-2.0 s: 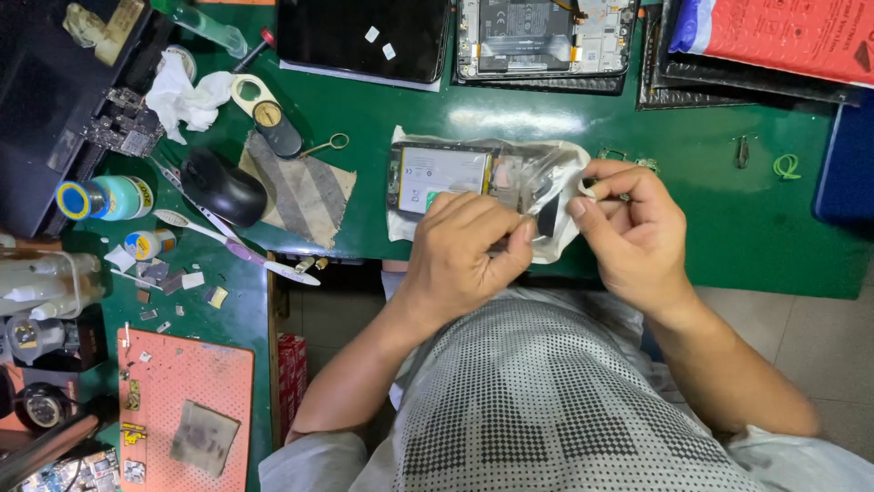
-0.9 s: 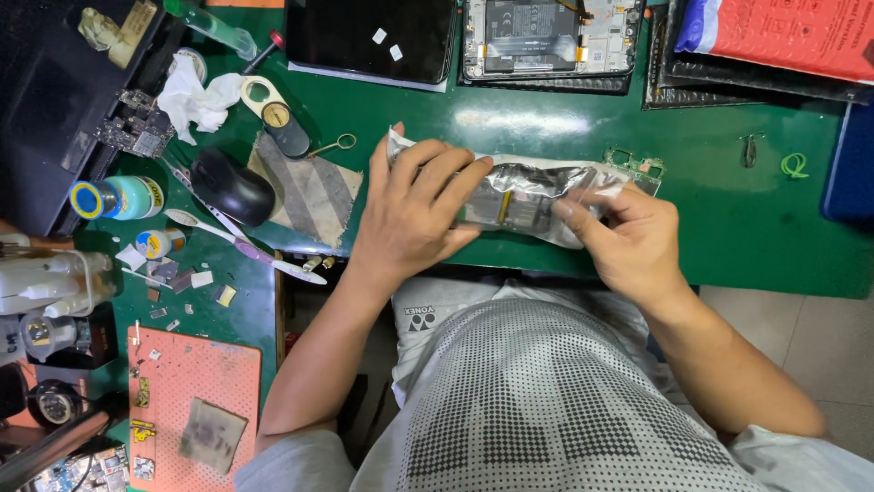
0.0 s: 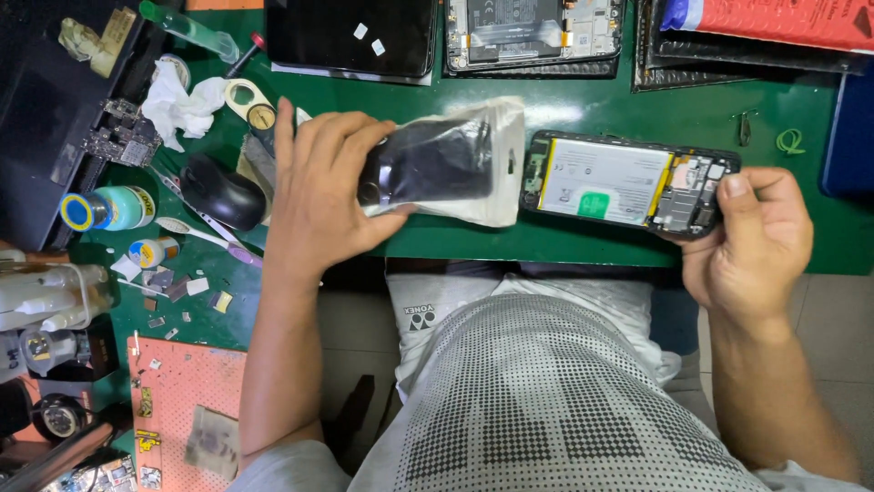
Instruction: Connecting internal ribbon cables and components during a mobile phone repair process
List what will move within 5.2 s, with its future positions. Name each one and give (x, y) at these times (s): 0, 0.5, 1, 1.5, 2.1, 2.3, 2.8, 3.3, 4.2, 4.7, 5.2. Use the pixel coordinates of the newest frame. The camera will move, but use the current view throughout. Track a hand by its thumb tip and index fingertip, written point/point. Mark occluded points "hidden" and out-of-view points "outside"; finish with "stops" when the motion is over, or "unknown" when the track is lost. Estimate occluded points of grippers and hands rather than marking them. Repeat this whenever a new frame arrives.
white and clear plastic pouch: (423, 161) (394, 137) (394, 137) (394, 137) (406, 141) (413, 152) (431, 162) (484, 86) (487, 102) (449, 118) (420, 118)
opened phone with battery: (628, 184) (587, 216) (592, 202) (626, 179) (535, 232) stops
green phone motherboard: (625, 154) (625, 154) (625, 154) (717, 155) (711, 163) stops
left hand: (420, 205)/(387, 129) (505, 248)/(504, 142) (514, 255)/(535, 169) (581, 242)/(585, 156) (442, 202)/(410, 80) (446, 206)/(421, 101) (461, 196)/(473, 96) (423, 128)/(342, 27) (401, 132)/(367, 95) (355, 136)/(316, 80) (365, 126)/(380, 67)
right hand: (737, 180)/(737, 185) (671, 215)/(669, 216) (613, 192)/(645, 135) (695, 172)/(743, 153) (580, 168)/(574, 157) (525, 152)/(498, 147) (516, 201)/(502, 180) (559, 130)/(593, 94) (564, 136)/(575, 83) (547, 178)/(542, 189) (519, 159)/(513, 157)

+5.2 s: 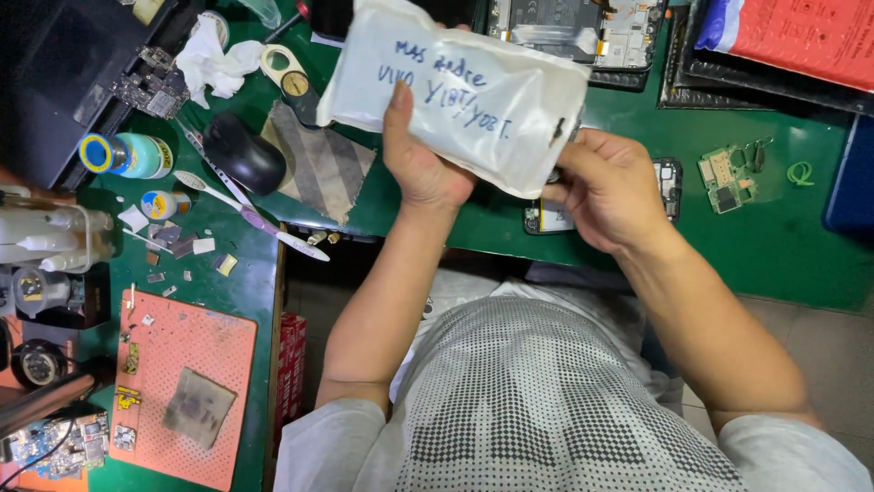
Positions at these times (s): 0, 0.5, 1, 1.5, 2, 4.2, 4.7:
white and clear plastic pouch: (457, 96) (373, 89) (348, 82) (436, 60) (497, 67) hidden (332, 21)
gray phone rear frame: hidden (554, 119) (556, 116) (550, 119) hidden (516, 114) (516, 114)
left hand: (405, 92)/(427, 39) (317, 83)/(331, 43) (293, 77)/(295, 37) (448, 36)/outside (549, 68)/(488, 2) unknown
right hand: (547, 149)/(540, 147) (602, 138)/(606, 112) (617, 129)/(627, 101) (572, 132)/(602, 82) (478, 163)/(573, 16) (736, 203)/(787, 169) (727, 200)/(778, 180)

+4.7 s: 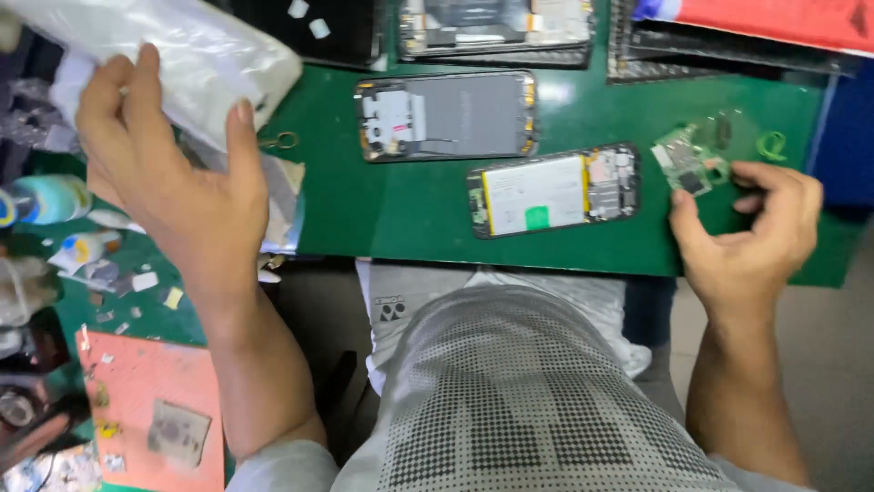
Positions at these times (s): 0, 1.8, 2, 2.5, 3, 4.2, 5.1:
green phone motherboard: (690, 160) (695, 166) (712, 174) (633, 217) (513, 220) (483, 250) (481, 256)
right hand: (684, 192)/(736, 170) (718, 194)/(736, 186) (736, 199)/(745, 197) (677, 254)/(677, 229) (575, 246)/(586, 179) (523, 271)/(529, 264) (526, 287)/(536, 276)

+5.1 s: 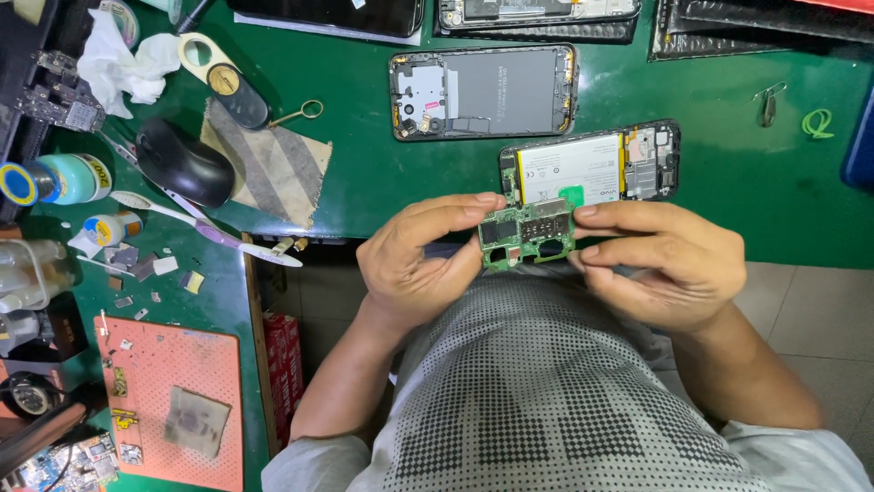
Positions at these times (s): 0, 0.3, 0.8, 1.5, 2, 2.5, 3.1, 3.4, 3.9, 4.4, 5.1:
opened phone with battery: (590, 167) (590, 167) (590, 167) (609, 168) (628, 187) (558, 296) (550, 300) stops
green phone motherboard: (526, 234) (522, 233) (534, 257) (740, 190) (830, 165) (572, 231) (556, 252) (554, 260) (549, 256) (549, 254) (544, 249)
left hand: (482, 220)/(476, 214) (480, 219)/(472, 206) (510, 248)/(512, 265) (619, 210)/(600, 127) (623, 203)/(640, 133) (570, 308)/(542, 200) (522, 264)/(530, 215) (516, 255)/(525, 218) (521, 261)/(524, 220) (518, 258)/(523, 222) (518, 250)/(521, 219)
right hand: (580, 262)/(593, 251) (573, 258)/(587, 248) (562, 265)/(558, 267) (767, 207)/(786, 201) (831, 189)/outside (625, 227)/(638, 213) (601, 253)/(607, 238) (596, 256)/(600, 242) (584, 258)/(588, 225) (587, 249)/(581, 223) (580, 242)/(572, 221)

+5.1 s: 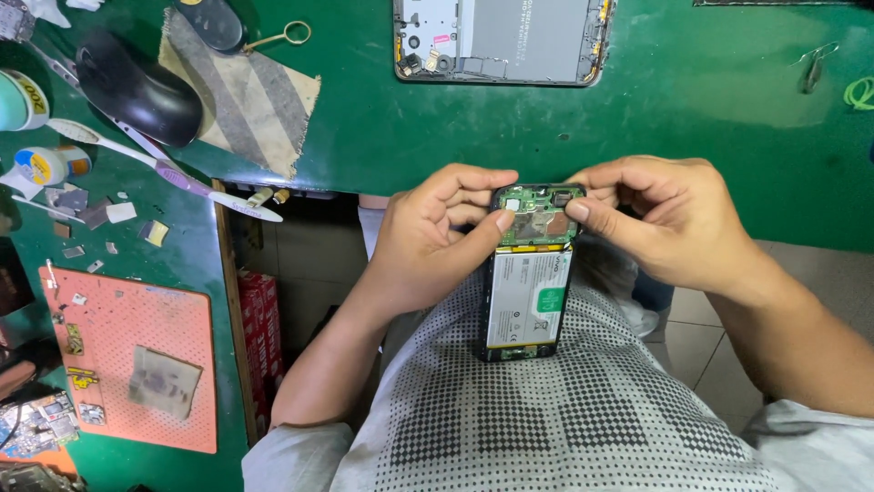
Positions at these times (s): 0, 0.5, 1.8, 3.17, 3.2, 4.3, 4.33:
opened phone with battery: (530, 273) (528, 271) (503, 259) (469, 271) (469, 271) (466, 261) (463, 260)
green phone motherboard: (535, 216) (532, 215) (489, 197) (450, 217) (449, 218) (446, 194) (442, 193)
left hand: (508, 215)/(513, 180) (524, 253)/(555, 214) (426, 210)/(526, 123) (379, 267)/(493, 130) (378, 268)/(494, 131) (362, 193)/(503, 115) (353, 194)/(499, 112)
right hand: (576, 211)/(568, 186) (574, 209)/(568, 183) (523, 330)/(511, 240) (518, 361)/(505, 245) (519, 361)/(504, 244) (513, 345)/(500, 227) (524, 350)/(511, 230)

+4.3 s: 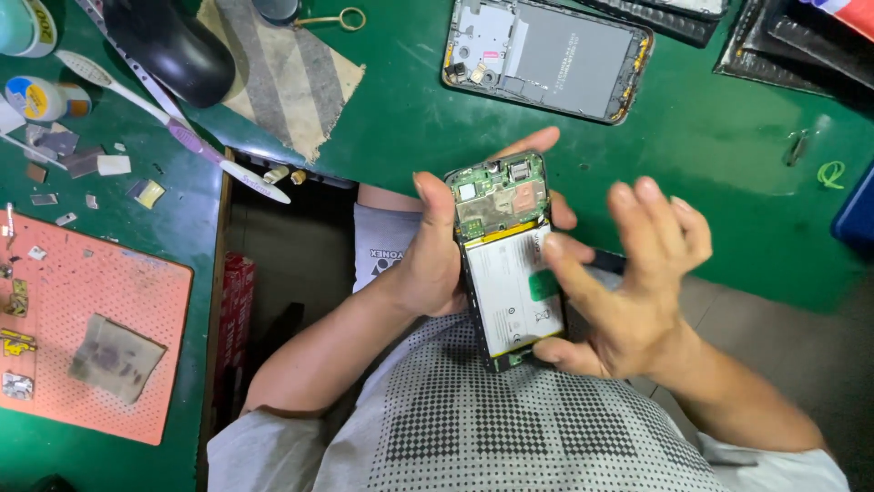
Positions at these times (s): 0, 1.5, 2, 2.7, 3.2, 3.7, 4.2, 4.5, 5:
opened phone with battery: (508, 261) (528, 240) (551, 235) (532, 304) (481, 167) (459, 170) (469, 167) (480, 167) (481, 171)
green phone motherboard: (498, 195) (528, 216) (522, 192) (514, 252) hidden hidden hidden hidden hidden
braided multi-head charging cable: hidden hidden hidden outside (764, 368) (804, 243) (783, 238) (773, 244) (781, 259)
left hand: (424, 181)/(555, 132) (517, 274)/(568, 139) (433, 202)/(551, 118) (510, 273)/(542, 240) (445, 130)/(466, 95) (413, 138)/(442, 96) (421, 136)/(446, 95) (424, 146)/(442, 101) (429, 156)/(433, 103)
right hand: (549, 356)/(546, 242) (529, 331)/(551, 228) outside outside (718, 353)/(683, 341) (647, 247)/(644, 216) (636, 221)/(643, 155) (648, 221)/(670, 150) (642, 216)/(685, 162)

